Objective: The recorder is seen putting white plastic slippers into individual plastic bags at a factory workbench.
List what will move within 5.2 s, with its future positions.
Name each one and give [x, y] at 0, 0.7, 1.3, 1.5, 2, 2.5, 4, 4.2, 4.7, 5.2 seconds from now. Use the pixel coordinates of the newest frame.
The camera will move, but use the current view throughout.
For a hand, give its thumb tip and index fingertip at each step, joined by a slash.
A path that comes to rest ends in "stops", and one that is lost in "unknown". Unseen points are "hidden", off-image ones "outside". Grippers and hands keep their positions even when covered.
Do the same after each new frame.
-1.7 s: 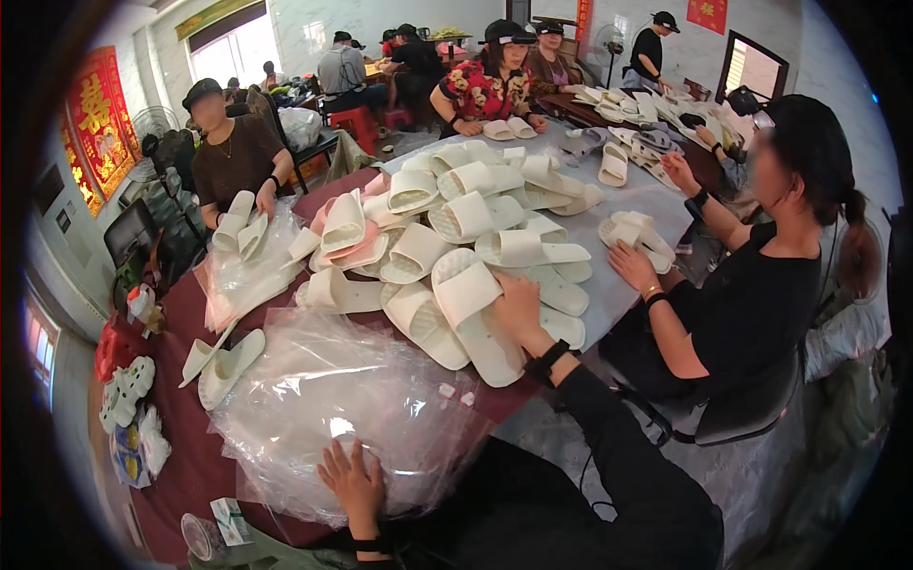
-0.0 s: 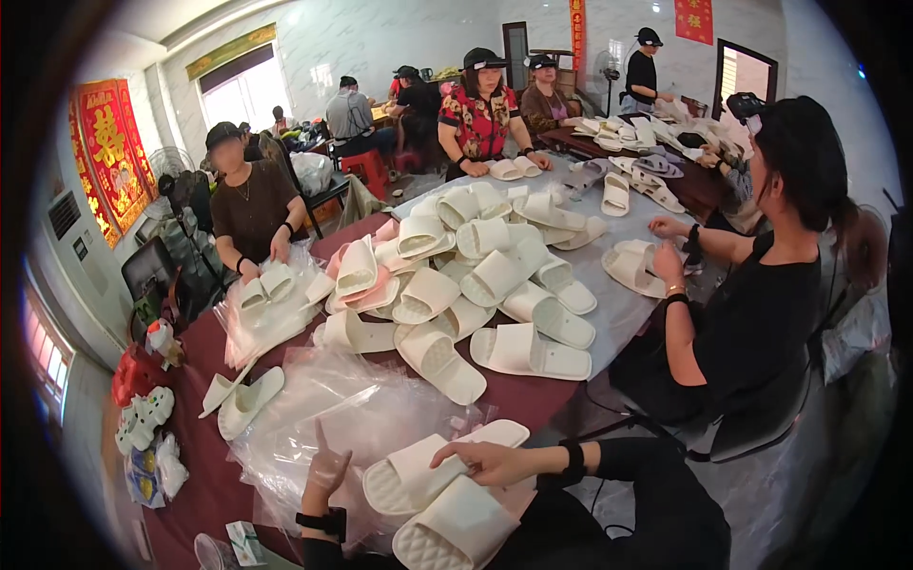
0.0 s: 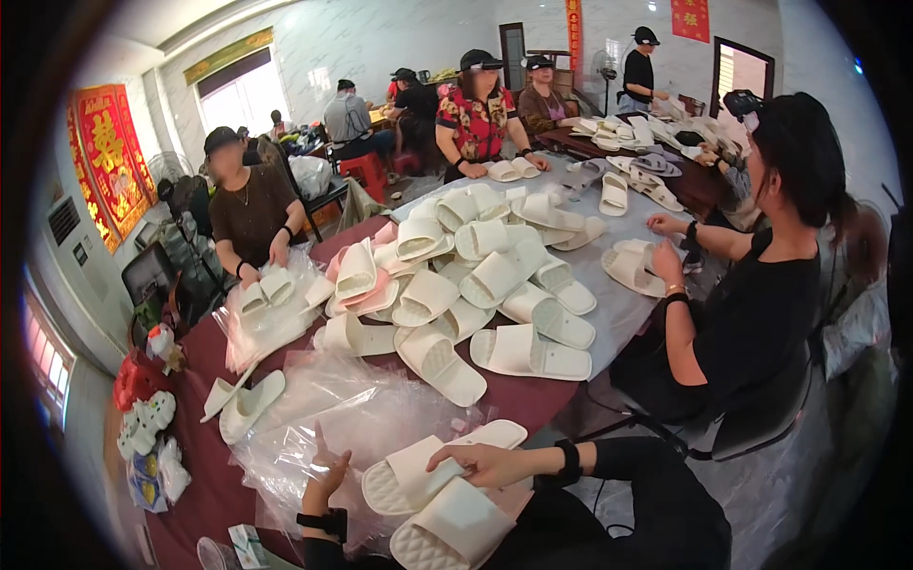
pair of white slippers: [449, 496] [427, 470] [430, 463] [435, 464] [419, 446] [421, 449] [447, 504] [456, 507] [435, 457] [422, 445]
left hand: [348, 453]/[314, 425] [388, 506]/[373, 481] [409, 509]/[387, 488] [415, 511]/[392, 488] [404, 504]/[392, 491] [387, 504]/[378, 491] [379, 488]/[373, 473] [371, 479]/[372, 473] [397, 492]/[387, 470] [393, 512]/[381, 490]
right hand: [454, 482]/[430, 464] [427, 464]/[406, 448] [426, 459]/[433, 427] [432, 466]/[432, 445] [421, 447]/[420, 436] [415, 455]/[415, 443] [460, 499]/[438, 493] [471, 502]/[447, 497] [446, 466]/[426, 450] [422, 454]/[419, 430]

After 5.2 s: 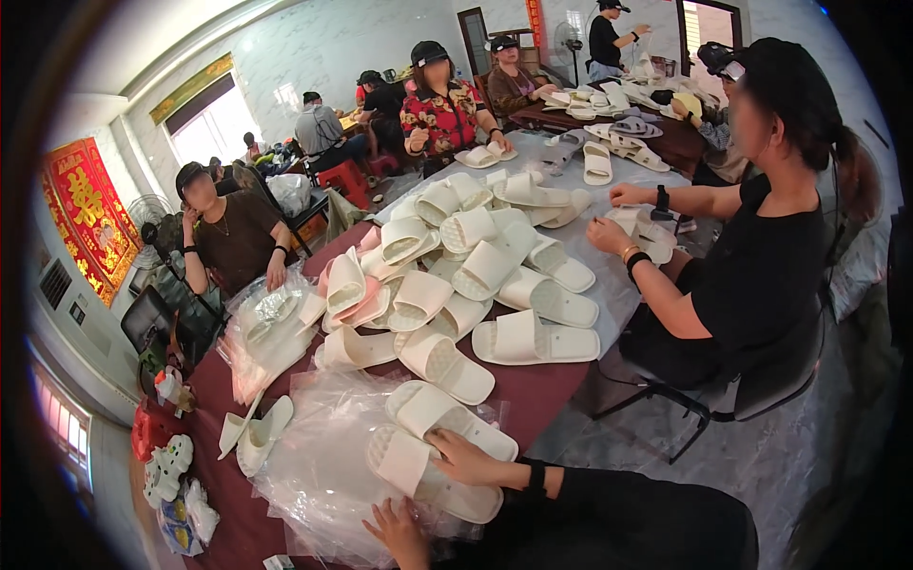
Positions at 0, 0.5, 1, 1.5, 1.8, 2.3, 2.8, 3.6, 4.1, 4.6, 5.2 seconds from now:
pair of white slippers: [435, 449] [436, 449] [436, 449] [439, 448] [440, 450] [440, 451] [440, 451] [447, 449] [460, 432] [499, 466] [504, 525]
clear plastic bag: hidden hidden hidden hidden hidden hidden hidden [400, 461] [389, 484] [392, 466] [414, 451]
right hand: [437, 458]/[430, 434] [500, 463]/[491, 445] [497, 463]/[498, 456] [504, 459]/[506, 438] [504, 460]/[503, 437] [492, 454]/[486, 432] [485, 441]/[480, 428] [449, 471]/[436, 463] [480, 459]/[457, 441] [534, 481]/[512, 459] [543, 519]/[498, 505]

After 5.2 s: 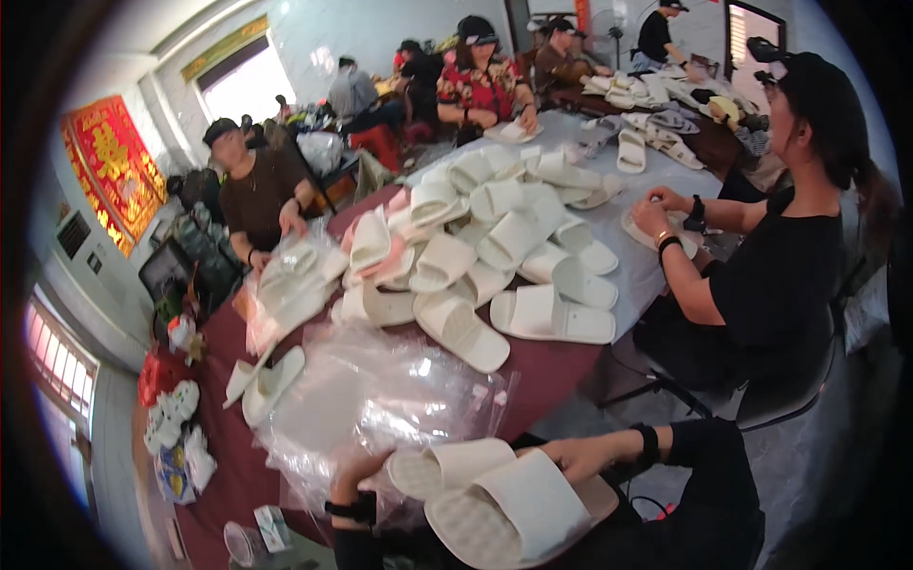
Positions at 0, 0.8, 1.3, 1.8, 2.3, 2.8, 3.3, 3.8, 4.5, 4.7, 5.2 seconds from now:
pair of white slippers: [502, 496] [466, 468] [476, 432] [477, 415] [473, 436] [476, 428] [463, 434] [459, 430] [449, 431] [447, 437] [441, 437]
clear plastic bag: [421, 413] [420, 419] [419, 409] [431, 420] [417, 422] [398, 432] [397, 438] [405, 434] [422, 418] stops
left hand: [406, 438]/[390, 417] [386, 444]/[391, 433] [393, 446]/[394, 426] [418, 457]/[412, 433] [382, 453]/[393, 433] [354, 415]/[329, 391] [377, 417]/[351, 379] [388, 417]/[375, 394] [402, 443]/[389, 423] [381, 447]/[373, 438] [371, 450]/[369, 454]
right hand: [541, 495]/[499, 475] [485, 468]/[457, 459] [481, 429]/[454, 420] [480, 425]/[460, 414] [482, 447]/[469, 438] [484, 452]/[481, 446] [483, 461]/[477, 453] [472, 448]/[466, 440] [445, 456]/[444, 446] [440, 460]/[439, 450] [436, 452]/[434, 446]

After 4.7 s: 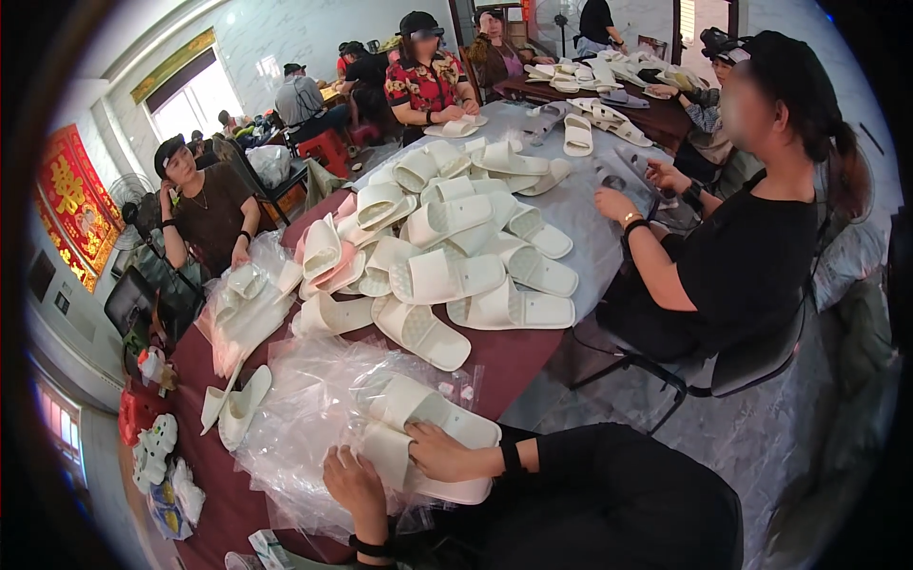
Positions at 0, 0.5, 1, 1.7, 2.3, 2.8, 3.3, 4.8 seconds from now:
clear plastic bag: [392, 427] [391, 422] [388, 422] [392, 426] [392, 421] [392, 417] [400, 412] [388, 390]
left hand: [358, 457]/[348, 449] [348, 461]/[347, 466] [347, 466]/[345, 466] [345, 478]/[339, 475] [356, 476]/[351, 465] [366, 472]/[356, 456] [363, 476]/[350, 478] [385, 473]/[370, 467]
right hand: [418, 462]/[415, 453] [412, 455]/[410, 449] [410, 458]/[411, 450] [407, 468]/[405, 453] [405, 462]/[404, 448] [408, 454]/[410, 445] [402, 463]/[404, 445] [415, 458]/[405, 431]

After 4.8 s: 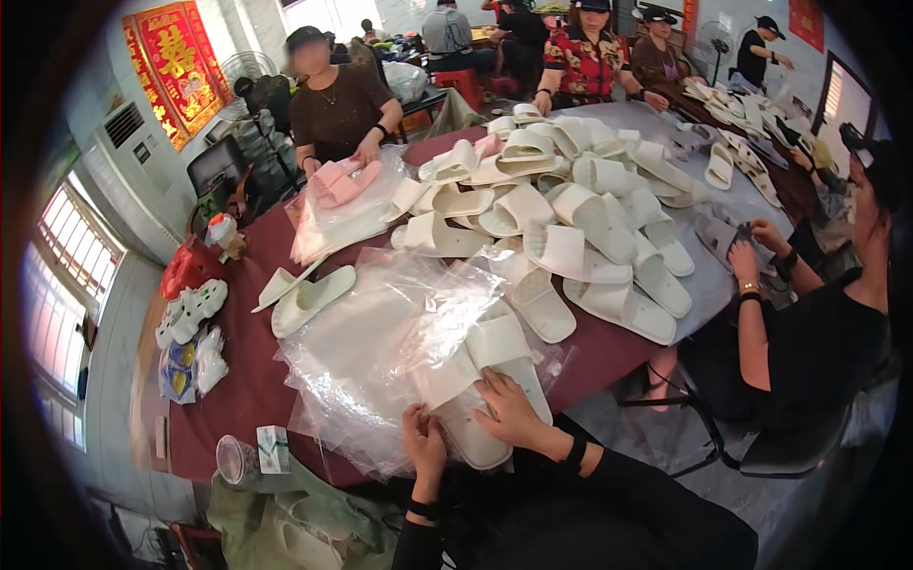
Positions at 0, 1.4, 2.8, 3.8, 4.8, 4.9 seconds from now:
pair of white slippers: [482, 385] [468, 378] [487, 369] [516, 362] [499, 358] [500, 356]
clear plastic bag: [471, 335] [459, 343] [482, 371] [476, 353] [470, 364] [473, 361]
left hand: [433, 415]/[421, 404] [420, 401]/[428, 403] [437, 406]/[448, 422] [445, 406]/[448, 388] [397, 376]/[375, 351] [395, 377]/[372, 351]
right hand: [474, 412]/[476, 382] [522, 349]/[522, 345] [544, 315]/[542, 321] [573, 361]/[557, 350] [554, 356]/[540, 326] [553, 351]/[540, 322]

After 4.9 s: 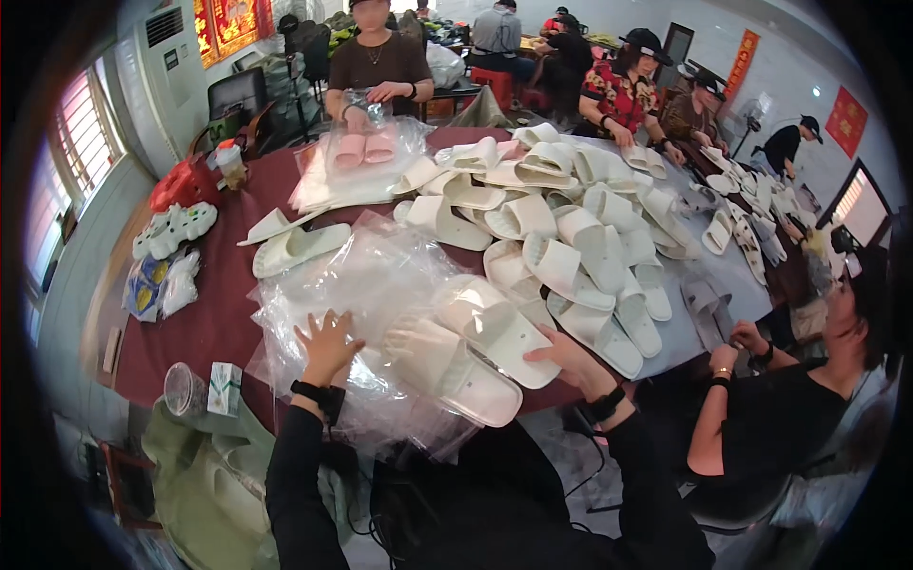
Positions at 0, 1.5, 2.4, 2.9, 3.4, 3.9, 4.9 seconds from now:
pair of white slippers: [475, 349] [463, 360] [463, 354] [447, 348] [404, 312] [394, 373] [270, 406]
clear plastic bag: [442, 349] [442, 379] [447, 355] [438, 352] [408, 327] [403, 352] [329, 417]
pair of white slippers: [578, 259] [465, 231] [411, 262] stops
left hand: [363, 345]/[347, 314] [371, 332]/[361, 302] [457, 403]/[436, 417] [355, 359]/[370, 370] [274, 318]/[290, 332] [217, 312]/[239, 334] [280, 473]/[270, 471]
right hand: [526, 358]/[518, 328] [453, 233]/[460, 221] [514, 320]/[519, 320] [512, 281]/[514, 292] [521, 227]/[527, 240] [573, 222]/[582, 242] [391, 451]/[360, 444]

